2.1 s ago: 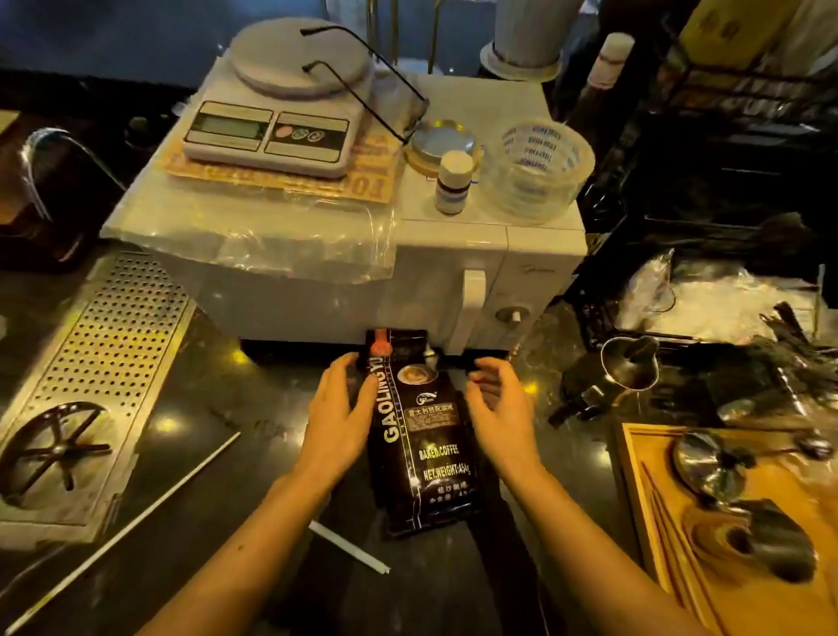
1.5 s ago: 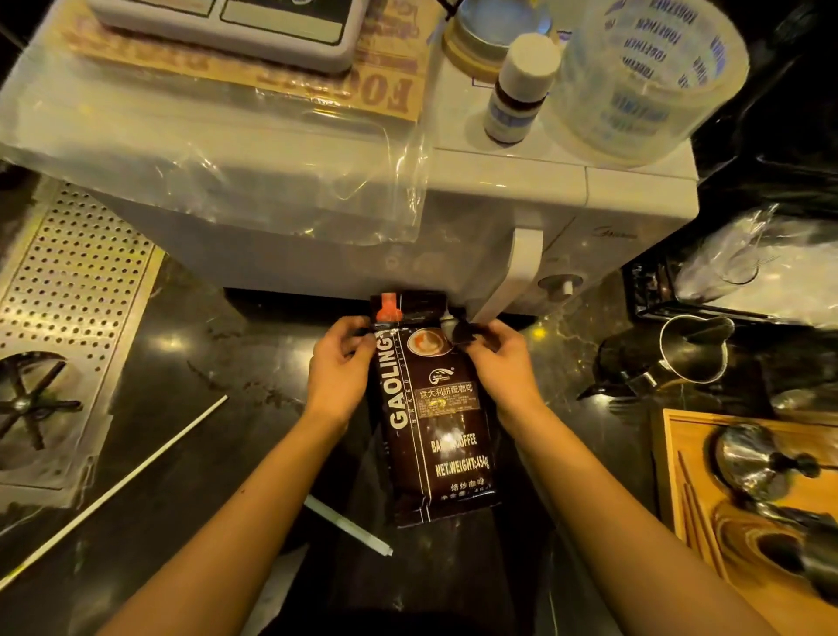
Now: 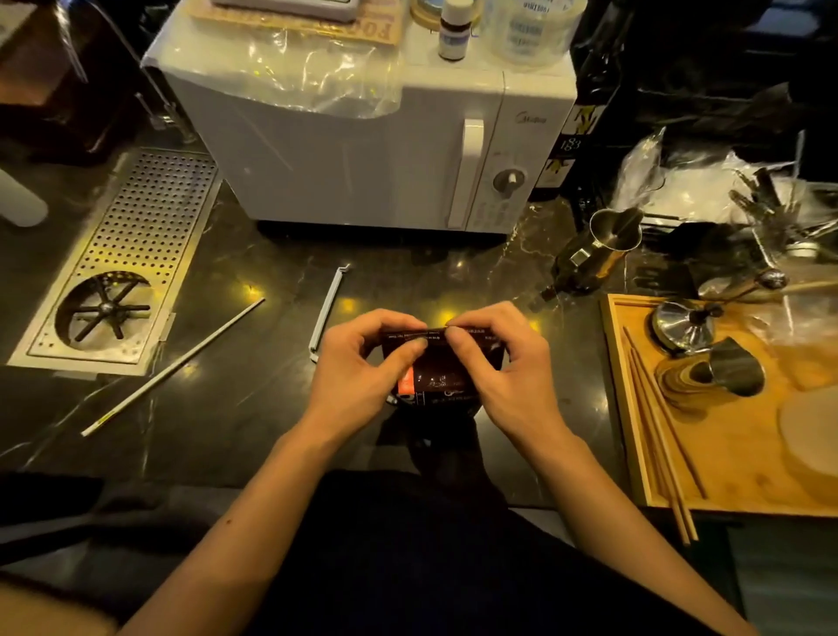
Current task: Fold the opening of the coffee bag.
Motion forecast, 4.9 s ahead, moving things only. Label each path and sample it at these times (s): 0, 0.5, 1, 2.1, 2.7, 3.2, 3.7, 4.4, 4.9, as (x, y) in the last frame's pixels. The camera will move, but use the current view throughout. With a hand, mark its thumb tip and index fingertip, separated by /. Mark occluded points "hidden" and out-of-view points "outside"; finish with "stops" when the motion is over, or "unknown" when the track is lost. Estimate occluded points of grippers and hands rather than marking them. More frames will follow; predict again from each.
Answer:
dark brown coffee bag with an orange tag: (439, 376) (443, 374) (442, 371) (447, 358) (445, 357) (447, 359) stops
left hand: (420, 344)/(424, 325) (441, 334)/(445, 328) (439, 328)/(442, 324) (415, 315)/(423, 309) (402, 307)/(420, 302) (429, 312)/(432, 304) (438, 314)/(438, 309) (424, 313)/(427, 307) (435, 322)/(431, 314)
right hand: (453, 331)/(450, 327) (460, 329)/(457, 330) (457, 322)/(454, 324) (478, 305)/(470, 309) (486, 300)/(475, 302) (487, 306)/(488, 310) (455, 309)/(454, 310) (481, 301)/(472, 298) (453, 324)/(466, 312)

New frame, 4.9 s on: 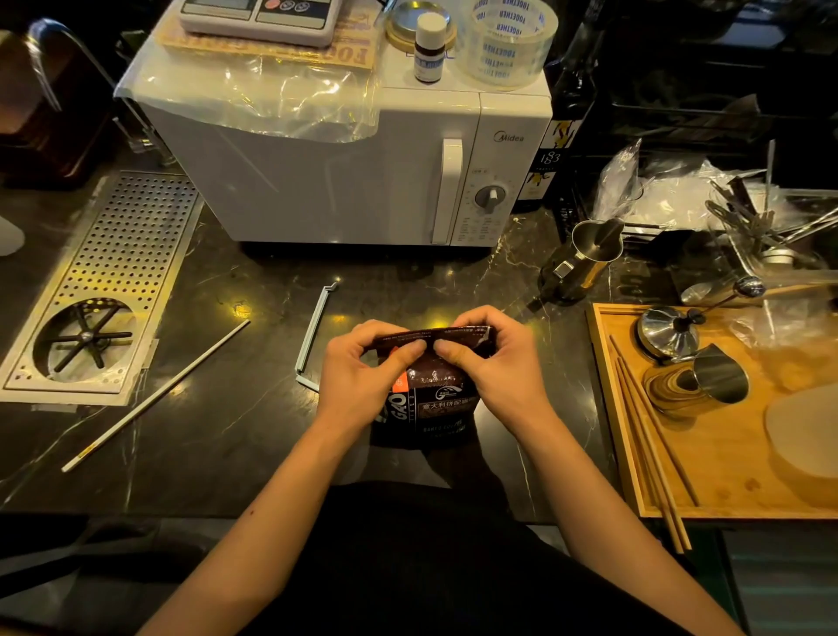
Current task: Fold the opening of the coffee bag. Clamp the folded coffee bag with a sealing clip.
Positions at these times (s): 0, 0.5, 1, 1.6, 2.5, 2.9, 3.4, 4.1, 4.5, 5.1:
dark brown coffee bag with an orange tag: (432, 386) (432, 383) (431, 385) (432, 383) (297, 390) (192, 417) (187, 423) (222, 408) (305, 371) (376, 343)
light blue sealing clip: (310, 341) (310, 341) (310, 341) (310, 341) (310, 341) (310, 341) (297, 336) (325, 351) (408, 315) (442, 309)
left hand: (420, 343)/(417, 335) (398, 345)/(401, 336) (393, 346)/(391, 344) (403, 348)/(406, 328) (247, 371)/(240, 355) (148, 405)/(125, 392) (145, 415)/(121, 405) (182, 396)/(164, 385) (269, 345)/(265, 333) (345, 312)/(345, 299)
right hand: (438, 344)/(450, 333) (461, 339)/(460, 328) (466, 341)/(465, 332) (470, 331)/(468, 325) (324, 332)/(313, 318) (260, 332)/(242, 325) (292, 386)/(289, 364) (312, 338)/(310, 316) (419, 307)/(410, 279) (480, 302)/(469, 281)

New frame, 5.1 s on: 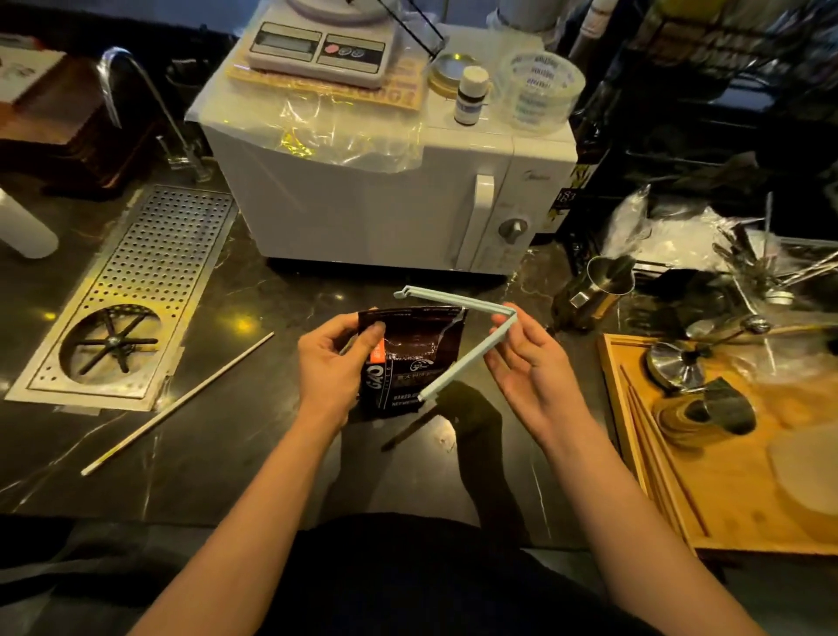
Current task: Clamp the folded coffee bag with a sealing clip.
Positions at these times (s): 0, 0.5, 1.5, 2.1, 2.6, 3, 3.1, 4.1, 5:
dark brown coffee bag with an orange tag: (407, 359) (399, 356) (398, 362) (398, 363) (398, 364) (396, 361) (394, 358) (395, 357) (390, 363)
light blue sealing clip: (471, 330) (424, 337) (390, 339) (385, 336) (382, 331) (384, 325) (380, 322) (384, 319) (355, 324)
left hand: (378, 329)/(380, 316) (370, 333)/(373, 319) (363, 332)/(366, 321) (367, 339)/(323, 315) (377, 352)/(341, 297) (344, 339)/(338, 318) (343, 335)/(338, 322) (345, 324)/(342, 316) (347, 336)/(343, 318)
right hand: (507, 325)/(497, 305) (464, 323)/(455, 308) (429, 330)/(423, 302) (431, 326)/(425, 319) (431, 326)/(427, 317) (430, 319)/(426, 311) (429, 317)/(425, 307) (429, 315)/(425, 306) (372, 319)/(362, 298)

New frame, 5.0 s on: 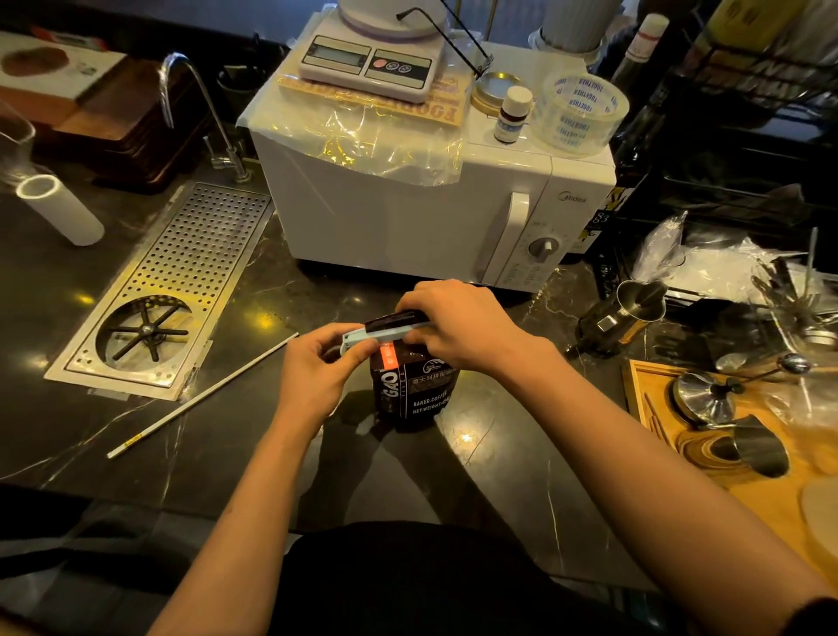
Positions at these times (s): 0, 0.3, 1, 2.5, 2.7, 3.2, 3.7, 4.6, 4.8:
light blue sealing clip: (384, 333) (381, 333) (385, 336) (378, 332) (372, 334) (401, 337) (419, 336) (426, 347) (420, 344)
left hand: (373, 343)/(371, 325) (376, 341)/(378, 326) (377, 345)/(377, 331) (365, 340)/(368, 317) (364, 342)/(365, 322) (368, 342)/(367, 322) (378, 339)/(377, 316) (419, 328)/(420, 325) (405, 327)/(405, 324)
right hand: (399, 328)/(391, 306) (387, 330)/(378, 313) (388, 338)/(391, 318) (376, 335)/(372, 316) (373, 334)/(368, 318) (415, 340)/(412, 319) (447, 342)/(448, 318) (440, 327)/(435, 328) (439, 324)/(439, 324)

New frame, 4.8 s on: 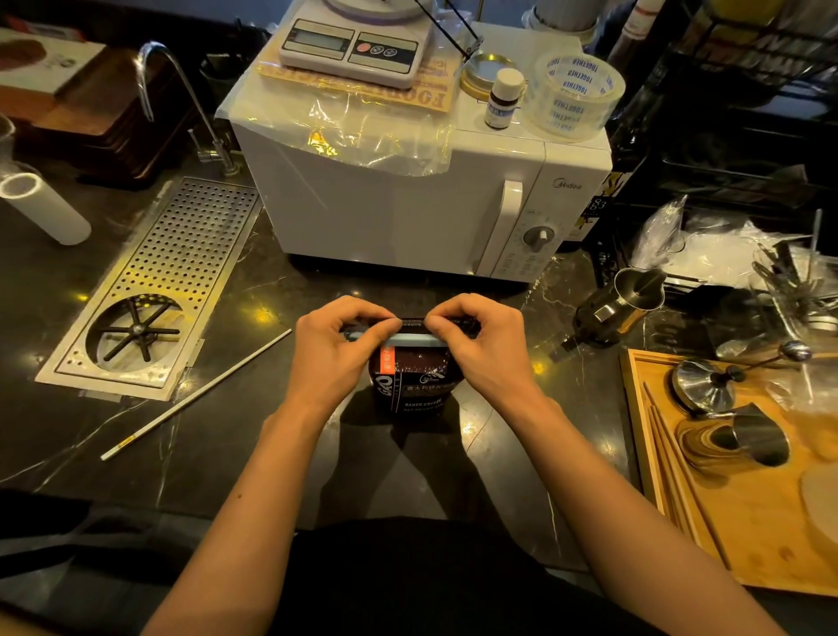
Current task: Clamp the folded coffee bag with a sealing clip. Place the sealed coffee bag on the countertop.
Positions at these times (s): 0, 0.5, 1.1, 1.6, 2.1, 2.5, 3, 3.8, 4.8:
dark brown coffee bag with an orange tag: (415, 367) (417, 367) (418, 372) (418, 376) (418, 374) (415, 372) (419, 377) (419, 357) (429, 323)
light blue sealing clip: (412, 340) (411, 340) (415, 343) (416, 349) (413, 348) (408, 347) (411, 353) (409, 318) (425, 270)
left hand: (396, 323)/(396, 320) (386, 324)/(386, 318) (374, 323)/(377, 321) (413, 332)/(414, 322) (398, 328)/(400, 324) (378, 329)/(382, 327) (374, 329)/(385, 330) (397, 376)/(373, 325) (403, 373)/(370, 283)
right hand: (432, 319)/(431, 319) (446, 319)/(444, 320) (455, 323)/(457, 326) (427, 328)/(425, 324) (432, 324)/(432, 328) (447, 326)/(442, 328) (457, 331)/(458, 336) (441, 383)/(458, 335) (450, 370)/(487, 319)

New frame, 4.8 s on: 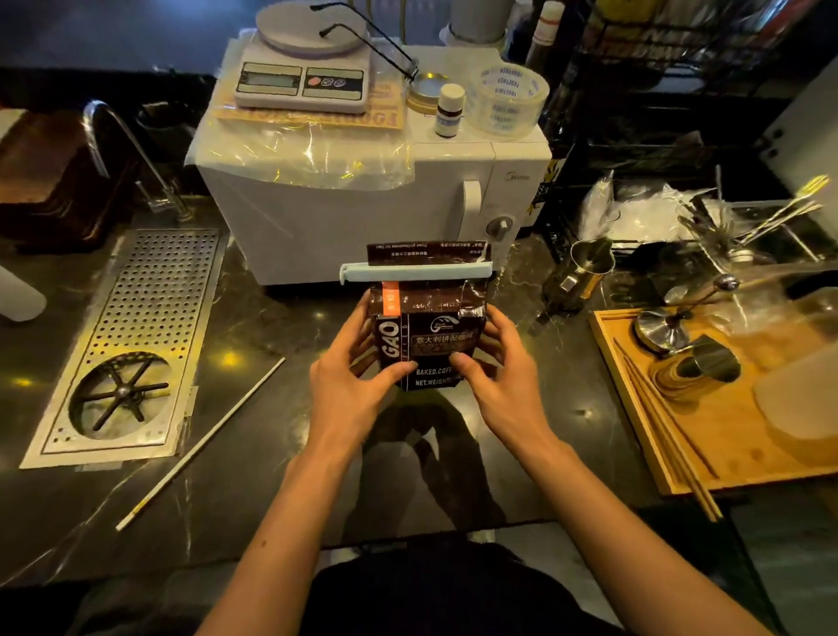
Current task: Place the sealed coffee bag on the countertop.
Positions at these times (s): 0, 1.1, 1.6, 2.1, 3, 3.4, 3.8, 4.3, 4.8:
dark brown coffee bag with an orange tag: (429, 319) outside hidden hidden hidden hidden hidden hidden hidden
light blue sealing clip: (416, 271) outside hidden hidden hidden hidden hidden hidden hidden
left hand: (415, 369)/(369, 293) outside unknown
right hand: (456, 358)/(480, 305) outside unknown

